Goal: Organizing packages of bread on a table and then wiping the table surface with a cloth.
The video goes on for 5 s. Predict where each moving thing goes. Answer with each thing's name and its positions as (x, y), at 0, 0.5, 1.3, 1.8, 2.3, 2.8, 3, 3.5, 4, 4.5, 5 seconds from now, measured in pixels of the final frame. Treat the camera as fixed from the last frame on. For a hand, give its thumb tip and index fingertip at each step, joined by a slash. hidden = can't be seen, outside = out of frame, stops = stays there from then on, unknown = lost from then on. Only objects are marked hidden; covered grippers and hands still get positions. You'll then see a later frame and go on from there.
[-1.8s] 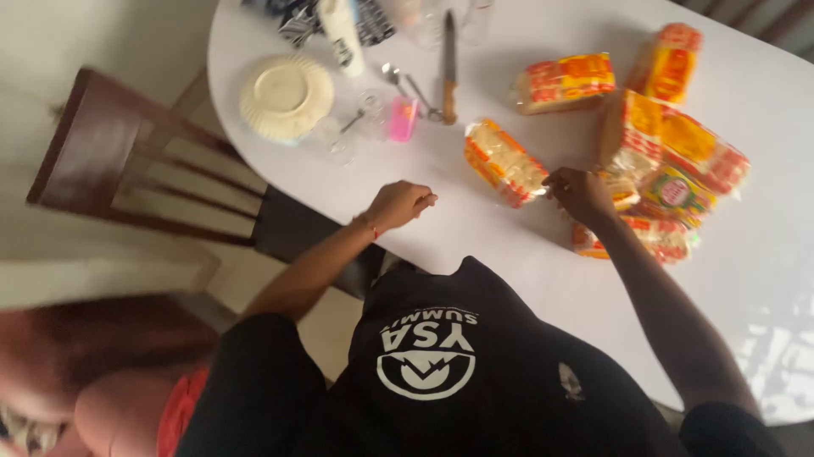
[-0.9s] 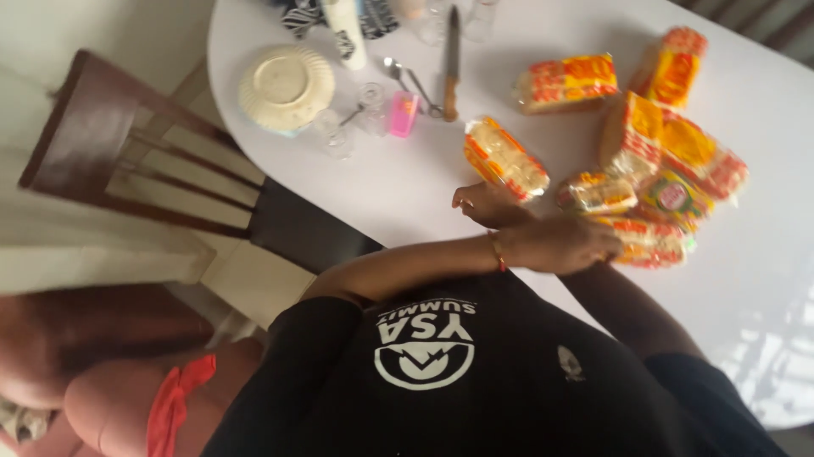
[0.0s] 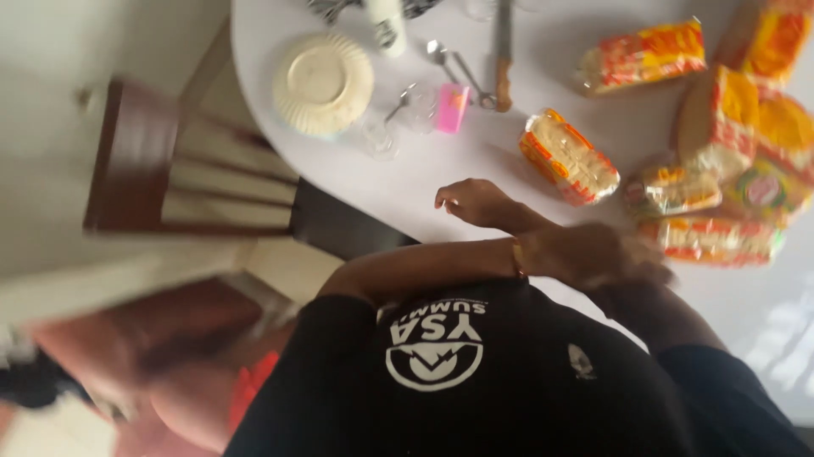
orange-wrapped bread loaf: (712, 240) (712, 240) (712, 240) (712, 240) outside outside outside outside stops
orange-wrapped bread loaf: (719, 121) (719, 121) (719, 121) (719, 121) (719, 121) (719, 121) (719, 121) outside outside outside outside
left hand: (629, 297)/(672, 280) (595, 417)/(656, 407) (641, 407)/(645, 394) (621, 253)/(629, 235) (758, 295)/(776, 284) (769, 266)/(780, 250) (778, 278)/(789, 262) (768, 280)/(782, 264) (749, 274)/(764, 259) (738, 258)/(752, 248) (771, 246)/(788, 237)
right hand: (447, 208)/(440, 207) (480, 258)/(469, 253) (577, 346)/(574, 338) (707, 324)/(701, 308) (774, 247)/(798, 224) (741, 288)/(761, 272) (742, 283)/(752, 272) (757, 167)/outside (757, 153)/(807, 139) (735, 170)/(810, 154) outside

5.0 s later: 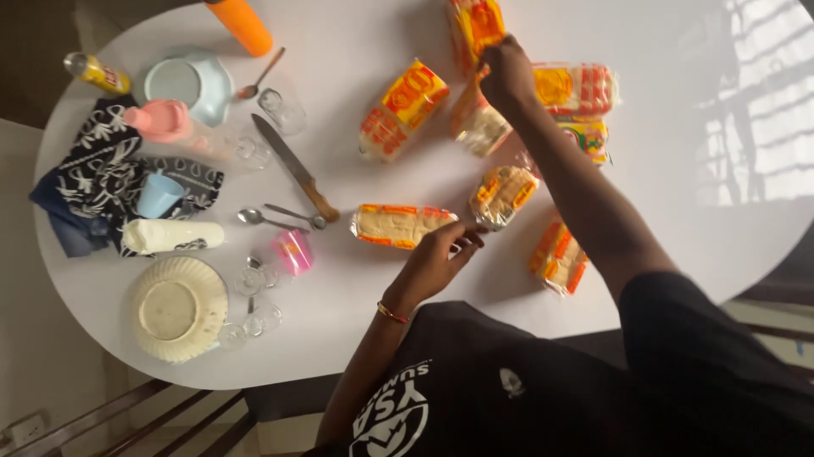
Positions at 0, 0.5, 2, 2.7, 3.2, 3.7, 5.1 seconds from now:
orange-wrapped bread loaf: (402, 226) (402, 226) (402, 226) (402, 226) (402, 226) (428, 195) (418, 165)
orange-wrapped bread loaf: (485, 112) (458, 135) (474, 106) (487, 92) (487, 98) (487, 98) (469, 96)
small clear pack of bread: (504, 197) (504, 197) (504, 197) (504, 197) (511, 173) (536, 184) (522, 221)
left hand: (477, 247)/(486, 230) (459, 247)/(468, 231) (477, 85)/(490, 70) (495, 122)/(504, 55) (471, 260)/(476, 242) (393, 190)/(353, 179) (434, 172)/(424, 146)
right hand: (488, 76)/(481, 66) (444, 157)/(488, 121) (508, 128)/(503, 129) (542, 154)/(538, 148) (519, 205)/(481, 178) (505, 215)/(491, 190) (472, 123)/(483, 79)

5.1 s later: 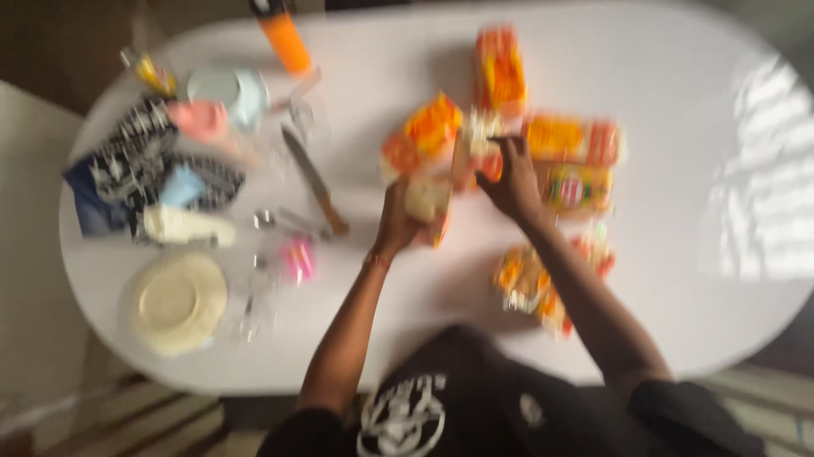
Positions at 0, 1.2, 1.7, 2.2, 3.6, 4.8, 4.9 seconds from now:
orange-wrapped bread loaf: (426, 207) (437, 185) (432, 175) (424, 166) (424, 166) (449, 167) (447, 166)
orange-wrapped bread loaf: (478, 150) (481, 170) (474, 178) (477, 159) stops
orange-wrapped bread loaf: (420, 136) (420, 136) (420, 136) (415, 124) (434, 271) (501, 195) (496, 199)
left hand: (440, 214)/(433, 189) (453, 199)/(459, 160) (446, 202)/(444, 139) (399, 143)/(385, 113) (437, 280)/(442, 221) (454, 191)/(448, 139) (451, 185)/(445, 136)
right hand: (479, 174)/(491, 137) (485, 180)/(471, 146) (477, 206)/(471, 141) (506, 192)/(513, 166) (430, 289)/(429, 240) (479, 207)/(529, 189) (477, 213)/(527, 191)

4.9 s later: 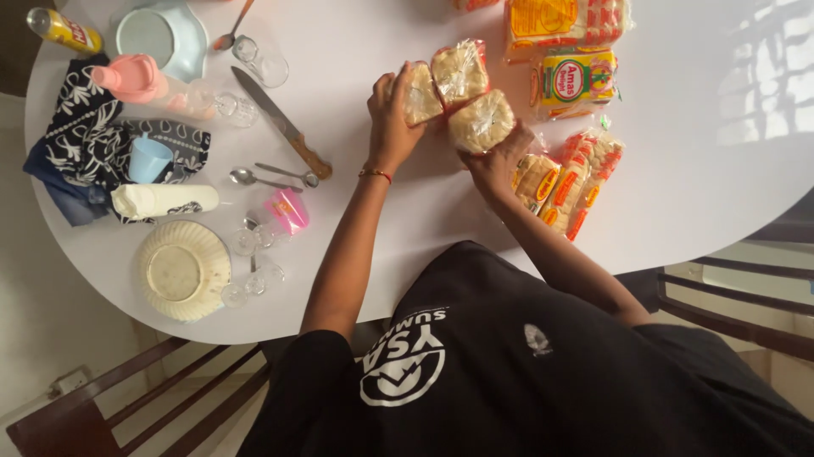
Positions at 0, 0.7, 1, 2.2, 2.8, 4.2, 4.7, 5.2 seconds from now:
orange-wrapped bread loaf: (420, 94) (401, 88) stops
orange-wrapped bread loaf: (566, 22) (566, 22) (566, 22) (591, 20) (490, 220) (414, 144) (414, 143) (407, 141)
left hand: (426, 122)/(406, 63) (433, 134)/(397, 69) (442, 143)/(434, 82) (497, 190)/(525, 179) (462, 249)/(426, 186) (393, 132)/(376, 112) (399, 130)/(389, 104) (370, 116)/(376, 99)
right hand: (460, 148)/(516, 114) (540, 165)/(576, 133) (585, 132)/(617, 109) (600, 44)/(634, 34) (502, 226)/(531, 215) (459, 148)/(485, 110) (465, 149)/(490, 102) (489, 118)/(499, 93)

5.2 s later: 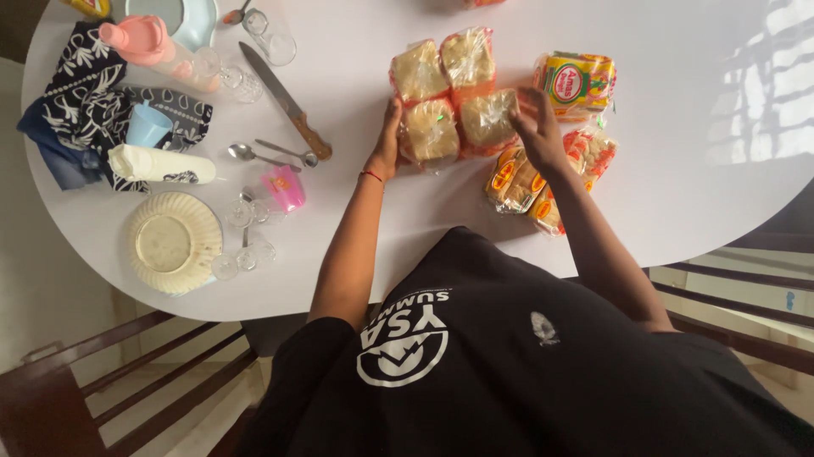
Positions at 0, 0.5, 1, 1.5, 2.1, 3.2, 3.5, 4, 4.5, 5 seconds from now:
orange-wrapped bread loaf: (418, 72) (413, 73) (438, 69) (437, 77) (422, 76) stops
orange-wrapped bread loaf: (574, 178) (574, 178) (574, 178) (574, 178) (574, 178) (584, 167) (585, 182) (574, 238) (406, 250) (355, 135)
orange-wrapped bread loaf: (468, 60) (468, 60) (491, 68) (489, 69) (476, 68) stops
orange-wrapped bread loaf: (430, 132) (426, 134) (435, 132) (444, 140) (437, 137) (429, 134) stops
left hand: (399, 104)/(401, 91) (380, 79)/(415, 75) (408, 76)/(443, 77) (417, 74)/(451, 78) (394, 103)/(417, 92) (457, 241)/(458, 226) (451, 241)/(447, 221) (472, 254)/(474, 224) (417, 277)/(387, 216) (365, 156)/(332, 110)
right hand: (510, 115)/(520, 91) (525, 59)/(504, 57) (514, 80)/(479, 89) (518, 78)/(487, 87) (530, 97)/(512, 86) (560, 133)/(567, 115) (586, 148)/(617, 133) (581, 230)/(621, 214) (418, 271)/(410, 231) (482, 101)/(483, 81)

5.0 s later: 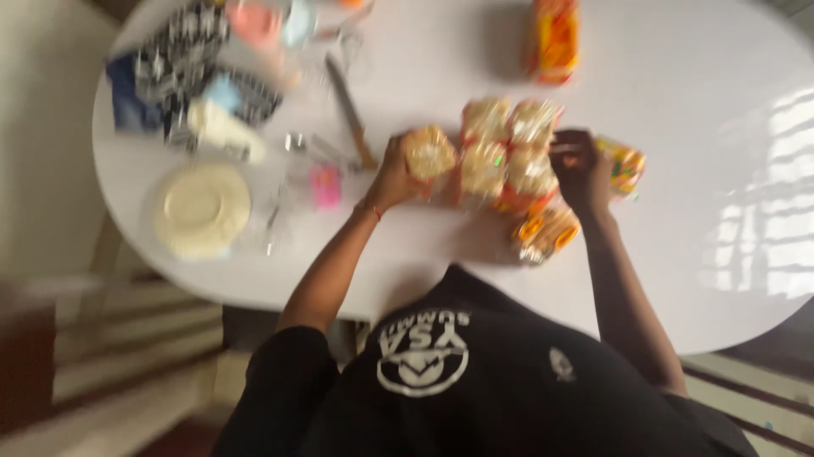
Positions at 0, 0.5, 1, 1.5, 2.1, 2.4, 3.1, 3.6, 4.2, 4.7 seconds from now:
orange-wrapped bread loaf: (429, 157) (439, 151) (447, 143) (445, 140) (454, 146) stops
orange-wrapped bread loaf: (553, 39) (553, 39) (553, 39) (553, 39) (553, 39) (556, 43) (560, 33) (540, 66) (661, 163) (586, 240)
left hand: (431, 178)/(417, 131) (433, 178)/(434, 112) (441, 163)/(454, 118) (444, 167)/(432, 96) (550, 187)/(561, 180) (547, 180)/(562, 170) (540, 164)/(555, 151) (540, 151)/(555, 141) (551, 228)/(563, 215) (581, 282)/(583, 208)
right hand: (553, 152)/(558, 136) (556, 181)/(570, 164) (556, 167)/(557, 161) (583, 152)/(581, 153) (547, 62)/(570, 43) (548, 81)/(578, 50) (534, 82)/(537, 65) (544, 104)/(577, 63) (674, 223)/(637, 197) (587, 276)/(598, 231)

